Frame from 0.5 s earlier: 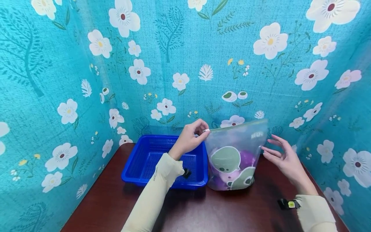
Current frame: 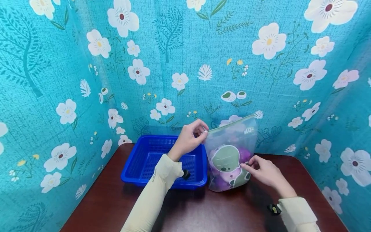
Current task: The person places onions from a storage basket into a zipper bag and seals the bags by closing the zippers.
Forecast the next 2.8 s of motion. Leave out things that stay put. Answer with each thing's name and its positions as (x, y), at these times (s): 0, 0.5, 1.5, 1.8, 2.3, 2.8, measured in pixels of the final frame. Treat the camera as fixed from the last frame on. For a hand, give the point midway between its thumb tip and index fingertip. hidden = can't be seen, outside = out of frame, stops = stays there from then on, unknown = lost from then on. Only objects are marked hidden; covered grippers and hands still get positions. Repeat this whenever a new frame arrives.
clear zipper bag of purple onions with green cartoon print: (231, 156) (229, 156) (235, 165) (234, 165) (237, 165) (247, 169)
left hand: (212, 132) (212, 133) (210, 157) (208, 159) (208, 168) (218, 178)
right hand: (250, 166) (249, 167) (262, 160) (263, 166) (267, 162) (275, 160)

